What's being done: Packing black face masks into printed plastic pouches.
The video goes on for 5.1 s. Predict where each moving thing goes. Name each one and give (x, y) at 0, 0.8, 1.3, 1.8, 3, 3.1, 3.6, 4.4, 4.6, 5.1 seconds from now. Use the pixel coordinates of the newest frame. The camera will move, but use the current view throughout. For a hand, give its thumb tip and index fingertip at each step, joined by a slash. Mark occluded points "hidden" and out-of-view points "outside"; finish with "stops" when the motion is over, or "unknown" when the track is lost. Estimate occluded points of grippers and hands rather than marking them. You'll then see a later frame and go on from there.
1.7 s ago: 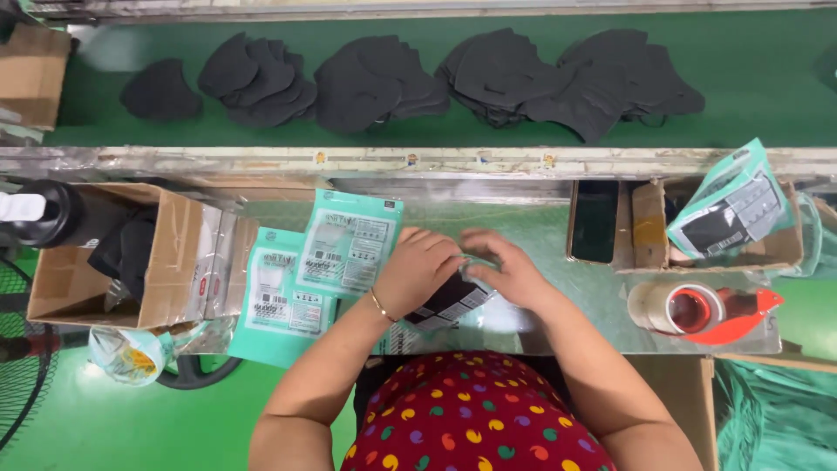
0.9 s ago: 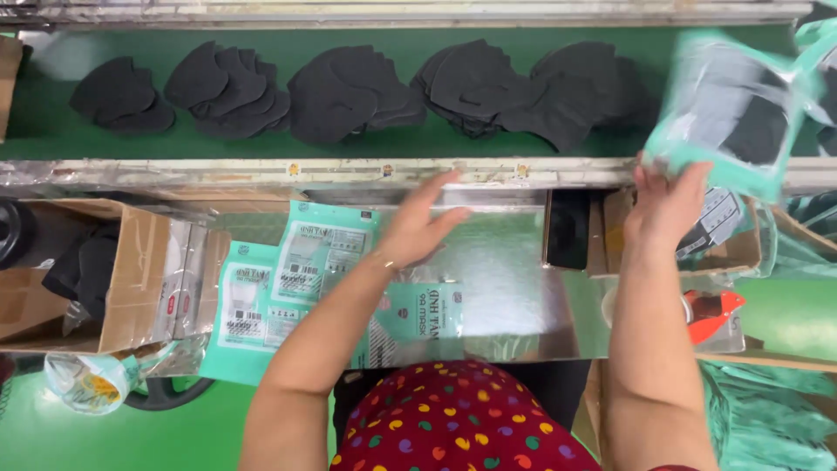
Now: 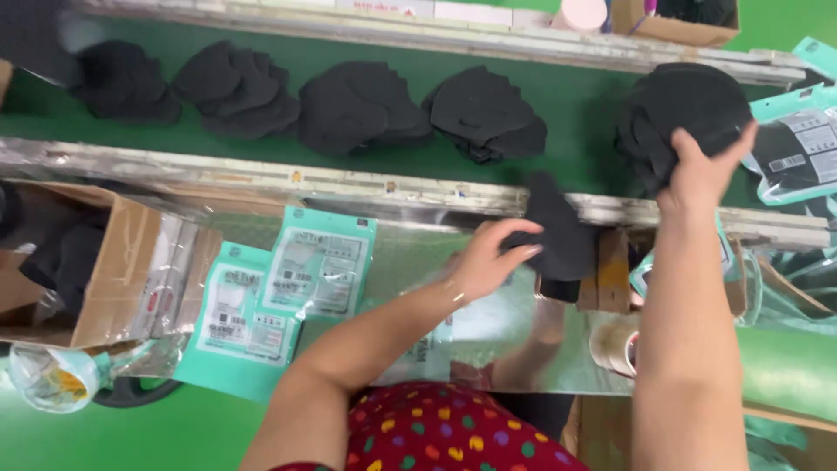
teal printed plastic pouch: (318, 263) (318, 263) (318, 263) (318, 263) (318, 263) (318, 263) (318, 263) (331, 271) (334, 269) (372, 272)
stack of black face masks: (680, 124) (478, 282) (462, 291) (469, 264) (452, 289) (456, 291) (447, 284) (458, 285) (462, 280) (457, 287)
left hand: (536, 247)/(532, 224) (432, 273)/(444, 263) (422, 295)/(436, 271) (432, 288)/(432, 270) (426, 315)/(432, 266) (423, 304)/(437, 267) (425, 311)/(422, 247) (343, 239)/(334, 228) (345, 242)/(334, 235) (391, 285)/(398, 271)
right hand: (667, 143)/(743, 118) (502, 293)/(529, 239) (519, 295)/(498, 257) (474, 290)/(495, 255) (451, 319)/(500, 253) (454, 313)/(502, 248) (447, 316)/(479, 251) (455, 305)/(455, 288) (455, 303)/(460, 289) (451, 309)/(461, 297)

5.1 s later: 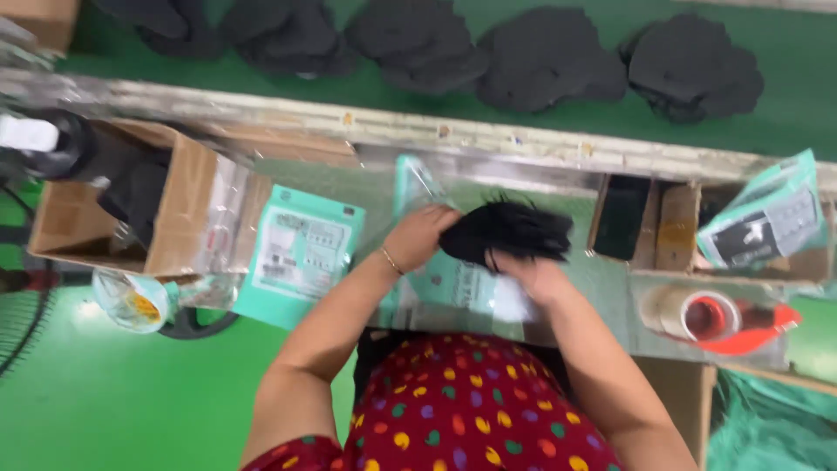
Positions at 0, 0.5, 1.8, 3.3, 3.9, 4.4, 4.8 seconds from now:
teal printed plastic pouch: (421, 216) (458, 264) (555, 201) hidden hidden hidden hidden
teal printed plastic pouch: (301, 254) (301, 254) (301, 254) (301, 254) (293, 239) (394, 229) (432, 272)
stack of black face masks: (507, 235) (508, 228) (537, 204) hidden hidden hidden hidden
stack of black face masks: (691, 68) (691, 68) (691, 68) (493, 248) (496, 247) (505, 229) (461, 258)
left hand: (439, 231)/(447, 217) (462, 216)/(456, 201) (484, 223)/(483, 199) (463, 260)/(469, 214) (359, 205)/(349, 200) (452, 259)/(465, 244) (453, 217)/(451, 216)
right hand: (499, 259)/(509, 248) (503, 257)/(500, 241) (614, 214)/(611, 210) (472, 276)/(488, 232) (507, 255)/(508, 233) (475, 255)/(476, 237) (483, 271)/(485, 269)

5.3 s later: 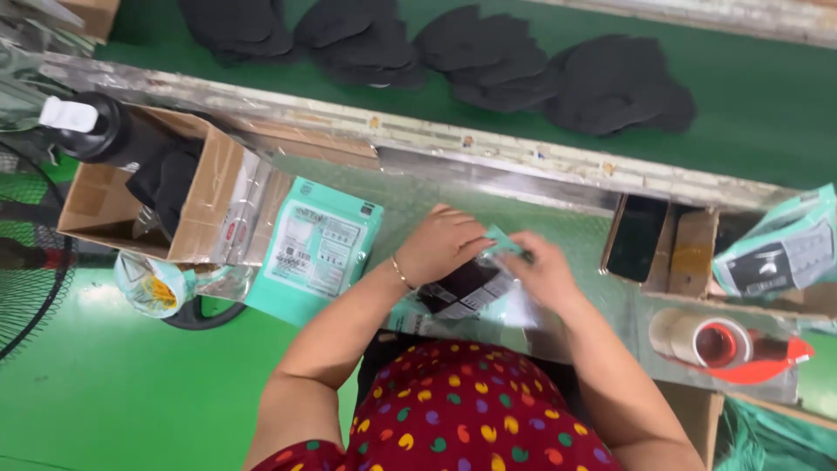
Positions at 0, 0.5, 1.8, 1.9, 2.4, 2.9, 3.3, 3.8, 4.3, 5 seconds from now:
teal printed plastic pouch: (466, 277) (471, 282) outside outside hidden hidden hidden hidden hidden hidden
teal printed plastic pouch: (316, 249) (316, 249) (316, 249) (316, 249) (316, 249) (316, 249) (355, 218) (432, 223) (448, 258) (474, 273)
stack of black face masks: (460, 283) (465, 285) outside hidden hidden hidden hidden hidden hidden hidden
stack of black face masks: (617, 85) (617, 85) (802, 68) (704, 110) (488, 226) (480, 237) (489, 257) (531, 214) (490, 225) (469, 273)
left hand: (487, 245)/(476, 241) (487, 245)/(482, 240) (387, 213)/(380, 191) (446, 237)/(463, 229) (467, 257)/(469, 203) (463, 257)/(466, 208) (362, 176)/(350, 166) (444, 250)/(456, 239) (448, 203)/(443, 202) (487, 240)/(480, 230)
right hand: (500, 264)/(503, 238) (499, 253)/(501, 245) (740, 113)/(831, 77) (678, 160)/(755, 116) (488, 277)/(531, 210) (475, 273)/(473, 239) (509, 251)/(502, 234) (505, 237)/(506, 221) (497, 257)/(495, 249) (499, 252)/(501, 246)

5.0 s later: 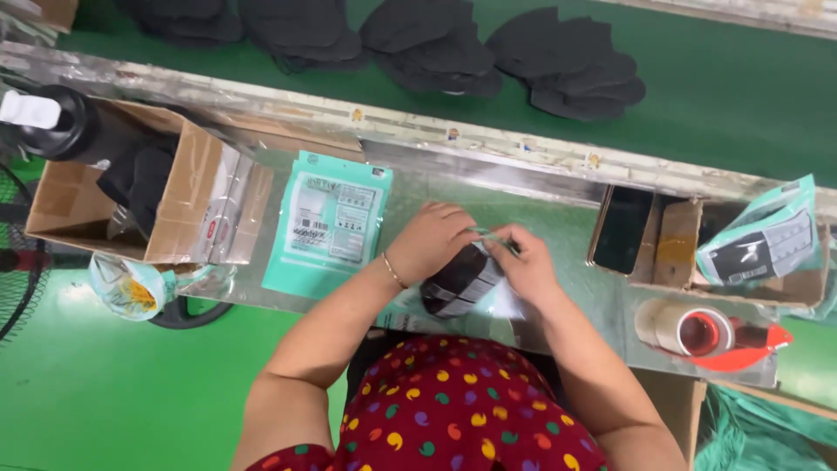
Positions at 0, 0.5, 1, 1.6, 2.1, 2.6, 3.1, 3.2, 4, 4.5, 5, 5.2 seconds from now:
teal printed plastic pouch: (464, 275) (475, 268) (754, 150) outside outside hidden hidden hidden hidden hidden hidden hidden
teal printed plastic pouch: (330, 222) (330, 222) (330, 222) (330, 222) (330, 222) (330, 222) (339, 211) (364, 204) (461, 271) (483, 261) (488, 279) (495, 271)
stack of black face masks: (459, 276) (470, 269) (773, 140) outside hidden hidden hidden hidden hidden hidden hidden hidden
stack of black face masks: (566, 63) (566, 63) (576, 67) (571, 238) (532, 229) (509, 259) (523, 252) (524, 257) (514, 236) (474, 262) (480, 280) (486, 269)
left hand: (476, 239)/(469, 230) (479, 237)/(468, 229) (576, 137)/(569, 83) (521, 253)/(534, 190) (491, 243)/(497, 181) (479, 252)/(491, 216) (360, 181)/(348, 175) (384, 186)/(376, 177) (466, 215)/(460, 207) (487, 217)/(478, 212) (502, 247)/(499, 241) (502, 235)/(496, 229)
right hand: (489, 251)/(490, 245) (499, 250)/(507, 244) (721, 213)/(711, 197) (544, 271)/(573, 217) (527, 257)/(550, 217) (508, 255)/(521, 230) (533, 257)/(527, 243) (534, 259)/(532, 241) (517, 259)/(511, 249) (516, 265)/(519, 244) (507, 254)/(508, 246) (519, 253)/(528, 247)

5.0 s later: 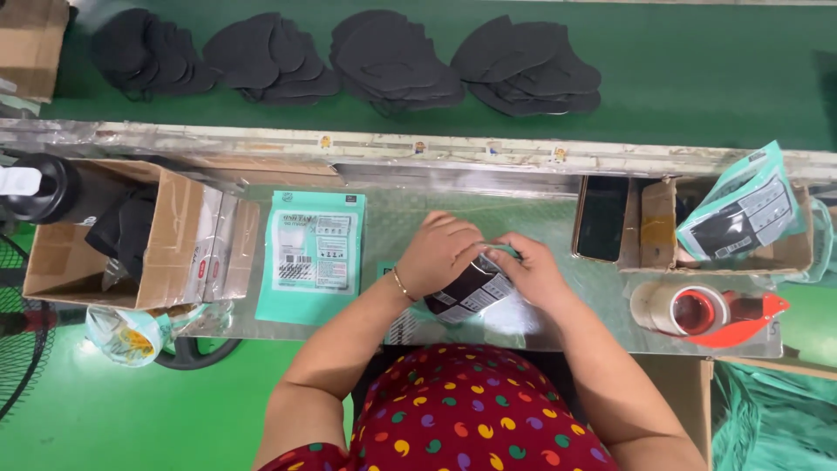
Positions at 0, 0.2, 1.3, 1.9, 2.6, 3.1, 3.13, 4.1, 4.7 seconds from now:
teal printed plastic pouch: (468, 281) (474, 273) (762, 64) (762, 64) (762, 64) hidden hidden hidden hidden
teal printed plastic pouch: (313, 255) (313, 255) (313, 255) (313, 255) (358, 230) (439, 250) (438, 251) (458, 285) (730, 54)
stack of black face masks: (463, 284) (468, 273) (772, 69) (772, 69) hidden hidden hidden hidden hidden
stack of black face masks: (526, 67) (526, 67) (491, 226) (486, 259) (495, 240) (503, 231) (496, 231) (452, 286) (737, 65)
stack of black face masks: (394, 62) (394, 62) (394, 62) (394, 62) (394, 62) (394, 62) (394, 62) (394, 62) (536, 60)
left hand: (481, 249)/(478, 244) (480, 238)/(474, 232) (475, 248)/(472, 198) (453, 247)/(462, 215) (384, 218)/(378, 212) (453, 252)/(457, 228) (454, 247)/(452, 219) (477, 248)/(471, 243) (566, 112)/(558, 55)
right hand: (492, 256)/(492, 248) (502, 253)/(511, 247) (499, 264)/(553, 194) (494, 254)/(500, 227) (489, 260)/(490, 238) (476, 260)/(477, 242) (479, 258)/(480, 240) (485, 252)/(486, 247) (607, 218)/(597, 205)

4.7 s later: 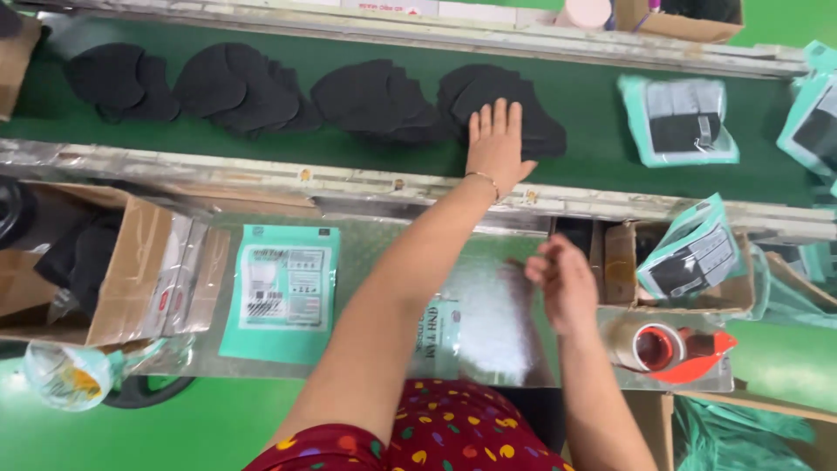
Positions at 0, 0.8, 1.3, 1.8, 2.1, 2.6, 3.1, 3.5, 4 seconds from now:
teal printed plastic pouch: (282, 290) (282, 290) (282, 290) (288, 271) (387, 241) (399, 291) (406, 318) (407, 328) (427, 303)
stack of black face masks: (501, 109) (464, 263) (456, 294) (451, 284) (474, 257) (464, 263) (412, 310) (399, 327) (419, 303)
left hand: (529, 152)/(520, 102) (452, 293)/(454, 230) (411, 285)/(418, 255) (320, 240)/(310, 233) (402, 286)/(411, 281) (406, 254)/(400, 249) (431, 269)/(431, 272) (438, 288)/(430, 281) (431, 261)/(423, 257)
right hand: (570, 250)/(560, 238) (469, 291)/(475, 249) (459, 299)/(459, 269) (459, 293)/(465, 254) (461, 280)/(464, 262) (457, 287)/(458, 265) (438, 320)/(432, 308) (453, 307)/(456, 277) (465, 289)/(469, 286)

